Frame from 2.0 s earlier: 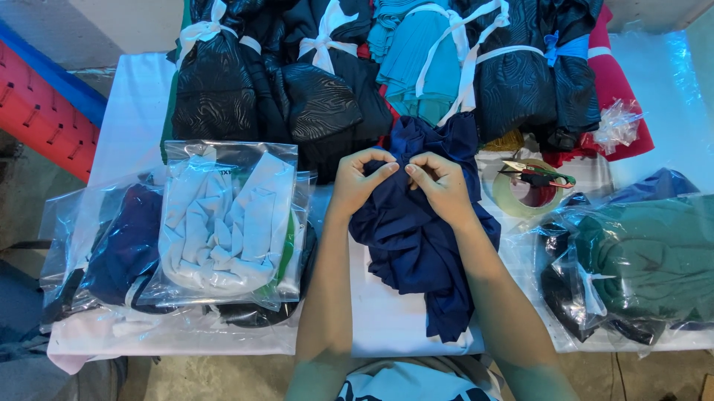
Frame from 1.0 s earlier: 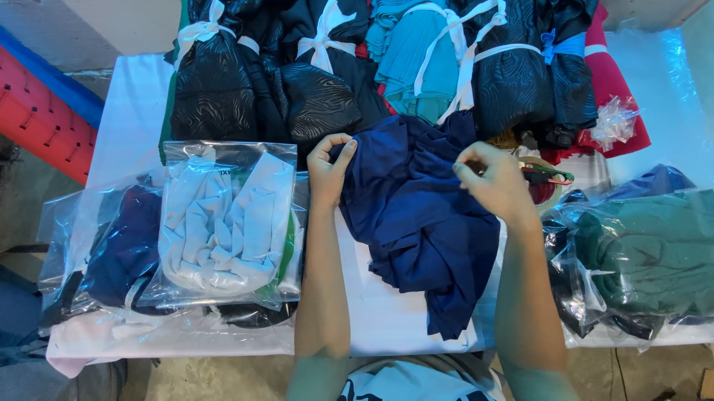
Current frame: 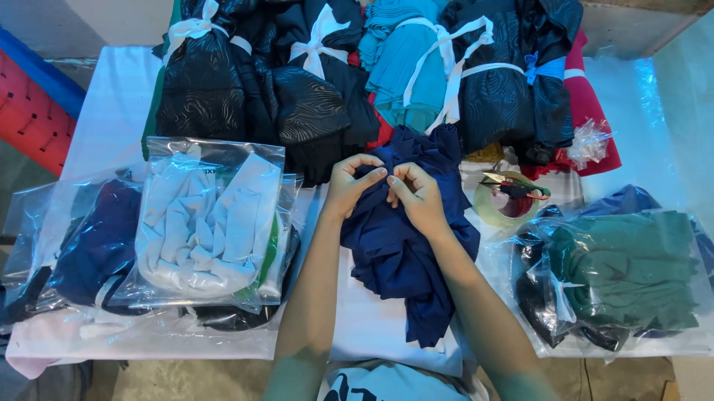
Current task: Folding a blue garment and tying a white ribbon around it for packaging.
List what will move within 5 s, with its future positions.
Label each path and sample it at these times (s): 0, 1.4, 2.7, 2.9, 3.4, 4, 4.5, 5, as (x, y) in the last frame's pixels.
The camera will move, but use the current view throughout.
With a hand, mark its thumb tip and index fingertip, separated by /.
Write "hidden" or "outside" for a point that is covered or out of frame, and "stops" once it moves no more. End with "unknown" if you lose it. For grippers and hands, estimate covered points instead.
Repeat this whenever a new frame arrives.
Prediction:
left hand: (385, 167)/(382, 164) (367, 161)/(362, 150) (388, 177)/(394, 156) (385, 174)/(389, 158) (397, 180)/(399, 165) (396, 178)/(397, 174) (373, 160)/(371, 152) (346, 146)/(338, 147)
right hand: (390, 177)/(391, 185) (478, 182)/(468, 165) (395, 177)/(397, 182) (401, 176)/(399, 182) (405, 175)/(404, 174) (409, 177)/(399, 177) (434, 174)/(427, 170) (463, 169)/(462, 161)

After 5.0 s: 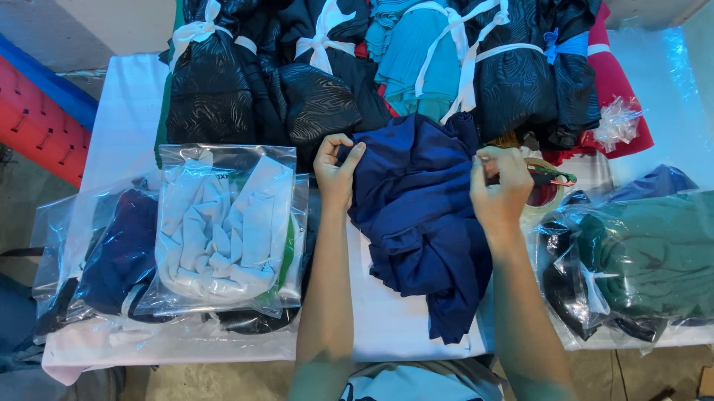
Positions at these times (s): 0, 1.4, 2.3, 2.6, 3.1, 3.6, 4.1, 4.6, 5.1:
navy blue garment: (423, 217) (425, 226) (421, 220) (428, 227) (421, 219) (427, 232) (426, 223) stops
left hand: (358, 142)/(350, 143) (396, 157)/(395, 152) (352, 139)/(349, 136) (421, 175)/(418, 169) (345, 137)/(354, 140) (414, 166)/(419, 172) (386, 160)/(392, 154) (355, 146)/(357, 137) (357, 143)/(347, 131)
right hand: (482, 159)/(481, 150) (440, 164)/(435, 183) (461, 171)/(456, 168) (451, 167)/(444, 166) (453, 168)/(446, 169) (426, 170)/(429, 167) (451, 167)/(447, 162) (472, 174)/(473, 167) (461, 170)/(468, 161)

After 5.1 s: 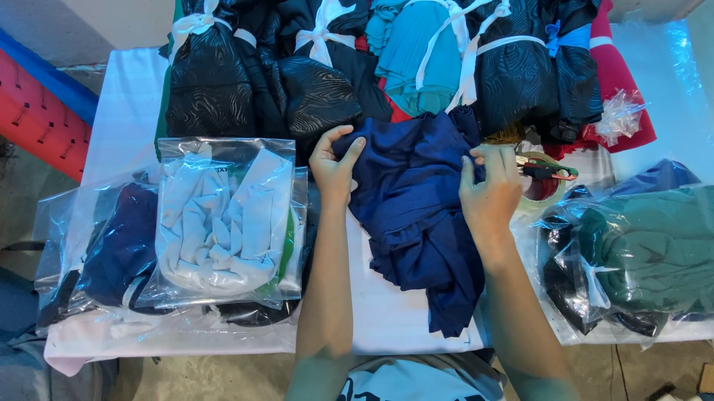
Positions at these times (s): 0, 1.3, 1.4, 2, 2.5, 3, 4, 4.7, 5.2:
left hand: (358, 136)/(348, 124) (377, 141)/(376, 126) (354, 135)/(351, 123) (346, 133)/(340, 123) (346, 135)/(341, 128) (395, 149)/(389, 129) (361, 142)/(355, 126) (387, 143)/(386, 139) (341, 140)/(330, 128)
right hand: (463, 164)/(469, 155) (454, 157)/(447, 167) (468, 160)/(464, 154) (468, 173)/(455, 164) (458, 172)/(450, 161) (440, 159)/(426, 162) (461, 166)/(469, 161) (476, 149)/(467, 168) (471, 153)/(464, 171)

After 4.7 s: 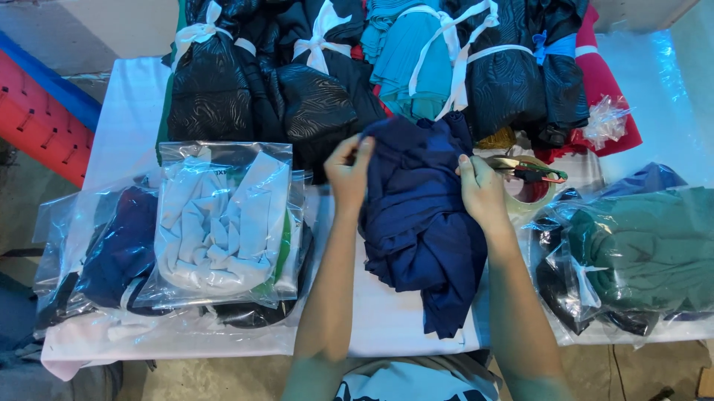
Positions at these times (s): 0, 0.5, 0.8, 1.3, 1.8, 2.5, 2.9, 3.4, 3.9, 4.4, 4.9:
left hand: (382, 147)/(380, 144) (337, 144)/(326, 132) (441, 180)/(442, 175) (421, 168)/(420, 168) (343, 146)/(341, 136) (440, 183)/(438, 173) (441, 189)/(446, 187) (325, 148)/(319, 143) (389, 157)/(387, 160) (348, 144)/(340, 127) (448, 195)/(449, 192)
right hand: (468, 153)/(460, 171) (463, 157)/(457, 175) (478, 154)/(466, 166) (489, 148)/(470, 159) (459, 157)/(449, 163) (502, 148)/(487, 149) (507, 148)/(489, 149) (491, 149)/(476, 151) (455, 156)/(447, 161) (456, 154)/(448, 159) (499, 149)/(486, 148)

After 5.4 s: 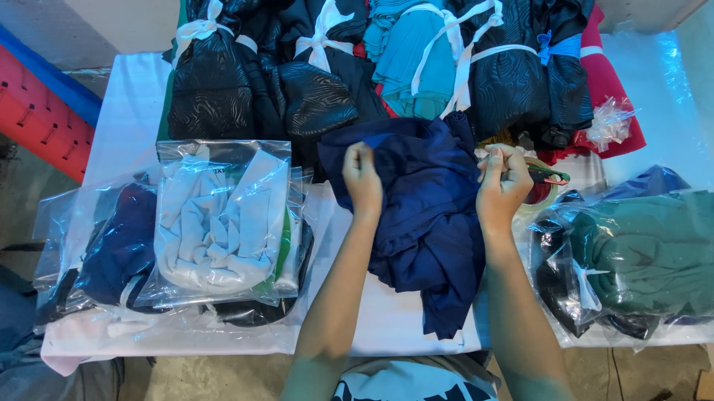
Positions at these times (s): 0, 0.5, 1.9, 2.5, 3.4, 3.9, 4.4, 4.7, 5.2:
left hand: (378, 152)/(385, 151) (347, 139)/(329, 132) (444, 178)/(445, 182) (399, 152)/(411, 166) (371, 144)/(370, 129) (341, 129)/(331, 120) (368, 122)/(356, 127) (377, 156)/(378, 164) (453, 180)/(449, 177)
right hand: (500, 149)/(486, 148) (466, 153)/(456, 159) (505, 149)/(480, 156) (442, 163)/(442, 157) (463, 157)/(454, 144) (454, 160)/(443, 152) (454, 159)/(442, 154) (452, 158)/(440, 154) (498, 155)/(485, 147)

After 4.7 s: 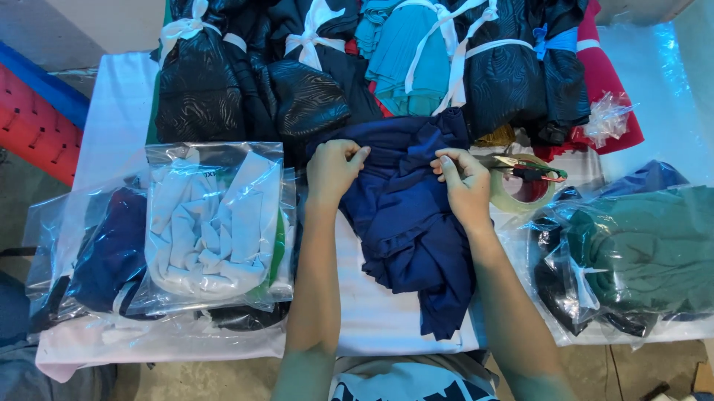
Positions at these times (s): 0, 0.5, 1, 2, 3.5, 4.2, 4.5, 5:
left hand: (369, 156)/(370, 165) (446, 180)/(442, 177) (433, 168)/(437, 178) (411, 161)/(412, 154) (443, 192)/(445, 187) (393, 155)/(405, 172) (389, 162)/(403, 161) (347, 146)/(354, 146)
right hand: (445, 157)/(433, 153) (490, 153)/(477, 145) (497, 155)/(485, 149) (451, 161)/(458, 133) (488, 156)/(480, 144) (441, 164)/(440, 148) (445, 163)/(432, 159) (435, 162)/(435, 148)

